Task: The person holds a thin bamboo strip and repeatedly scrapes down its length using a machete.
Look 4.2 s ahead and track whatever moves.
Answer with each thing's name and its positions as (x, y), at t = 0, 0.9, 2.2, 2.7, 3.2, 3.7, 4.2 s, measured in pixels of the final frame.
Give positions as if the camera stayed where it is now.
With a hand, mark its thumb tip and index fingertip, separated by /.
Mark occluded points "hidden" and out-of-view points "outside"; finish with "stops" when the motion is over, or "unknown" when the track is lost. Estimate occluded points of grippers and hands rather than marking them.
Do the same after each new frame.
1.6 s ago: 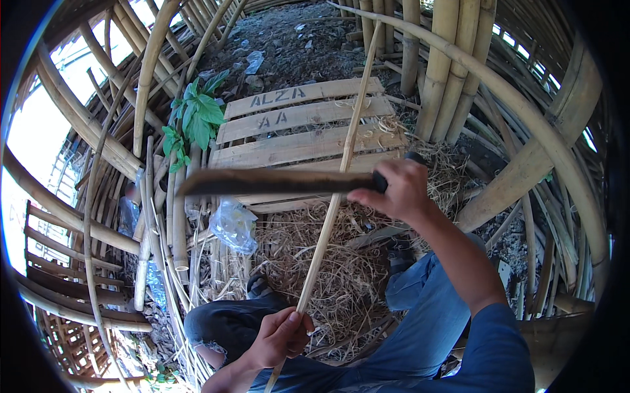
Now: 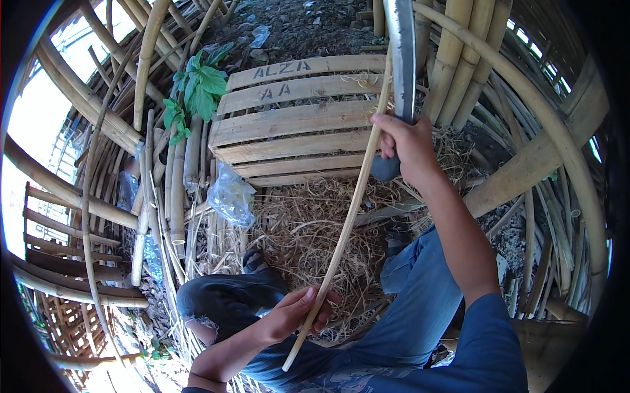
machete with dark handle: (404, 69) (263, 245) (296, 155) (302, 159) (307, 166) (327, 159) (336, 146)
thin bamboo strip: (359, 192) (301, 192) (318, 180) (329, 170) (336, 157) (357, 148) (364, 155)
left hand: (312, 286)/(339, 297) (288, 267)/(302, 286) (292, 279)/(307, 300) (289, 294)/(305, 314) (284, 301)/(302, 320) (292, 307)/(305, 323) (292, 309)/(304, 326)
right hand: (376, 119)/(381, 129) (310, 256)/(342, 226) (342, 182)/(374, 171) (353, 177)/(382, 172) (353, 188)/(384, 175) (376, 163)/(401, 155) (390, 154)/(410, 141)

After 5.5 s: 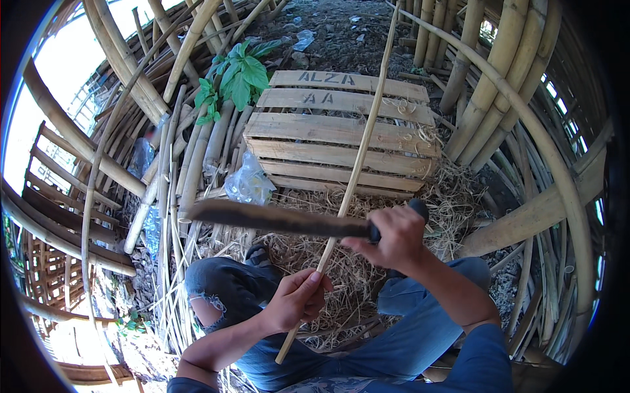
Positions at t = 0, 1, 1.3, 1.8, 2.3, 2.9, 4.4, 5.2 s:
machete with dark handle: (305, 224) (304, 259) (325, 186) (299, 239) (310, 244) (351, 157) (364, 173) (468, 89)
thin bamboo strip: (352, 182) (353, 178) (358, 177) (342, 171) (357, 175) (368, 183) (390, 169) (425, 172)
left hand: (315, 270)/(328, 288) (313, 276)/(326, 293) (313, 277)/(325, 294) (303, 276)/(319, 295) (306, 284)/(319, 302) (308, 286)/(319, 304) (312, 299)/(317, 316) (308, 317)/(313, 330)
right hand: (349, 239)/(380, 228) (338, 264)/(372, 243) (367, 218)/(395, 213) (342, 252)/(375, 236) (351, 245)/(384, 226) (384, 190)/(409, 191) (406, 193)/(431, 180) (478, 136)/(477, 159)

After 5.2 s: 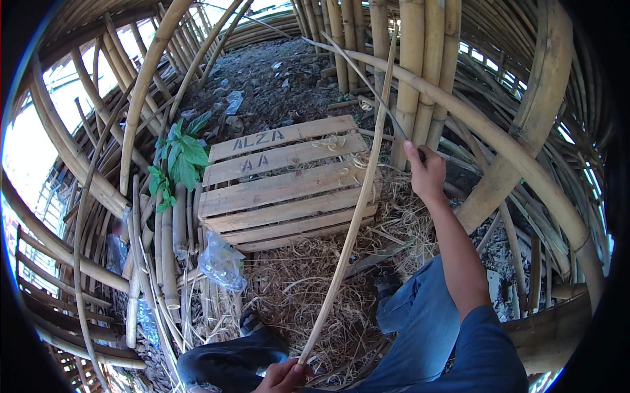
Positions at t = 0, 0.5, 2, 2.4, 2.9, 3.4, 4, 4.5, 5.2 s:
machete with dark handle: (382, 103) (261, 169) (247, 284) (251, 251) (260, 273) (261, 263) (284, 216) (263, 279) (282, 240)
thin bamboo strip: (363, 199) (263, 229) (288, 229) (290, 225) (299, 214) (297, 218) (293, 223) (289, 222) (299, 221)
left hand: (302, 361)/(313, 371) (269, 312)/(291, 310) (294, 322)/(298, 314) (294, 327)/(297, 321) (296, 331)/(300, 326) (291, 330)/(300, 325) (288, 328)/(298, 326) (289, 328)/(299, 328) (293, 336)/(301, 336)
right hand: (405, 144)/(413, 163) (335, 225)/(340, 231) (302, 295)/(326, 271) (306, 273)/(332, 254) (306, 288)/(336, 264) (307, 284)/(336, 262) (322, 245)/(350, 233) (307, 293)/(339, 269) (318, 263)/(348, 246)

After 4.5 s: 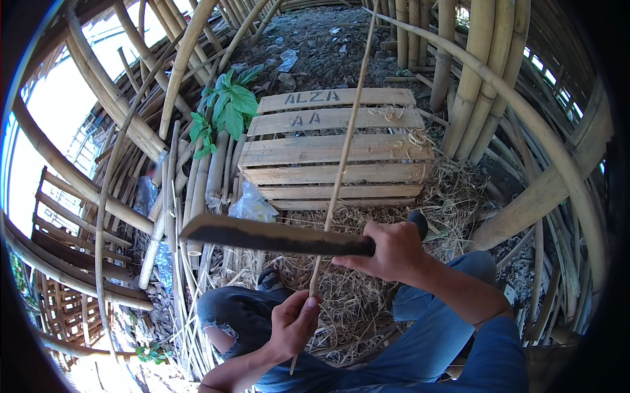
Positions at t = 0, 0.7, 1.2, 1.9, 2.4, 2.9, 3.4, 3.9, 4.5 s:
machete with dark handle: (298, 241) (327, 203) (317, 233) (330, 208) (387, 121) (349, 157) (354, 162) (319, 217) (342, 192)
thin bamboo strip: (337, 187) (347, 188) (342, 182) (338, 188) (349, 200) (333, 177) (330, 189) (322, 191) (331, 195)
left hand: (313, 298)/(322, 298) (314, 306)/(321, 308) (295, 329)/(298, 324) (277, 355)/(278, 353) (275, 367)/(278, 369) (267, 349)/(271, 351) (252, 360)/(254, 356) (261, 357)/(266, 357) (262, 364)/(262, 365)
right hand: (341, 264)/(378, 245) (359, 235)/(391, 223) (360, 245)/(388, 229) (371, 233)/(397, 213) (400, 168)/(420, 187) (384, 191)/(408, 188) (380, 197)/(405, 202) (356, 235)/(385, 227) (370, 222)/(393, 206)

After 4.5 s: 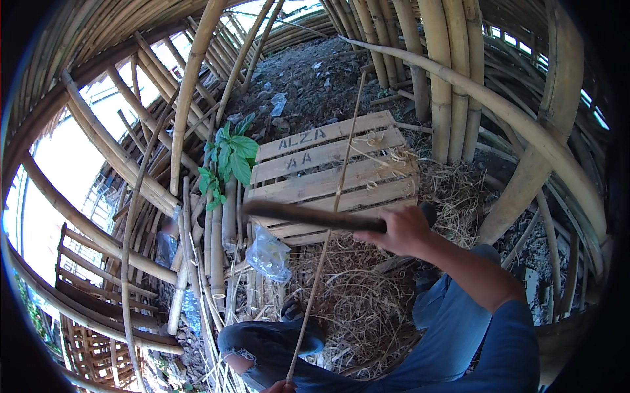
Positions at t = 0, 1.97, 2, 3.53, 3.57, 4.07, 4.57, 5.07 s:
machete with dark handle: (333, 219) (355, 168) (351, 173) (380, 126) (374, 125) (396, 102) (295, 168) (282, 228)
thin bamboo strip: (332, 224) (330, 244) (329, 244) (293, 210) (292, 209) (290, 203) (314, 203) (308, 210)
left hand: (290, 386)/(291, 388) outside outside outside outside (300, 289)/(319, 297) (317, 251)/(336, 256) (317, 260)/(333, 258)
right hand: (360, 240)/(383, 222) (379, 192)/(407, 201) (376, 197)/(406, 204) (394, 183)/(406, 188) (390, 187)/(402, 190) (387, 176)/(400, 175) (345, 200)/(367, 207) (316, 238)/(346, 217)

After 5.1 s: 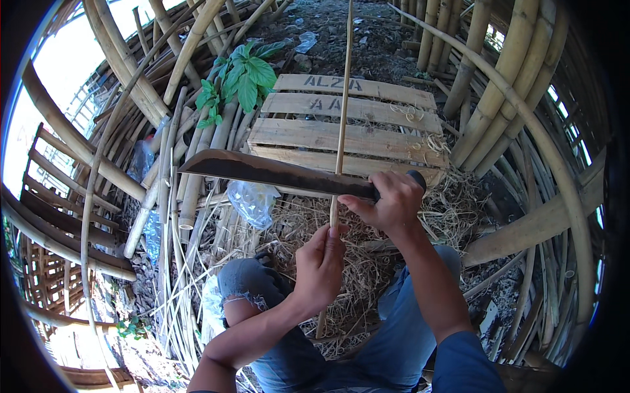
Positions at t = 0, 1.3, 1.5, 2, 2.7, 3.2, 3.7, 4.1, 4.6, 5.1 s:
machete with dark handle: (300, 178) (313, 171) (306, 179) (342, 137) (321, 163) (324, 161) (327, 155) (337, 140) (350, 127) (351, 138)
thin bamboo strip: (340, 167) (334, 192) (329, 193) (342, 199) (338, 189) (334, 195) (332, 196) (330, 197) (326, 197) (320, 198)
left hand: (333, 229)/(348, 231) (317, 273)/(332, 276) (313, 282)/(326, 284) (308, 316)/(320, 318) (307, 311)/(316, 309) (302, 321)/(312, 317) (296, 334)/(303, 333) (287, 344)/(294, 339) (269, 359)/(276, 358) (254, 375)/(261, 369)
right hand: (339, 203)/(376, 189) (345, 192)/(382, 181) (341, 198)/(377, 184) (362, 166)/(390, 172) (353, 191)/(389, 186) (354, 185)/(391, 183) (357, 178)/(391, 172) (363, 169)/(396, 162) (375, 156)/(403, 158) (374, 166)/(405, 167)

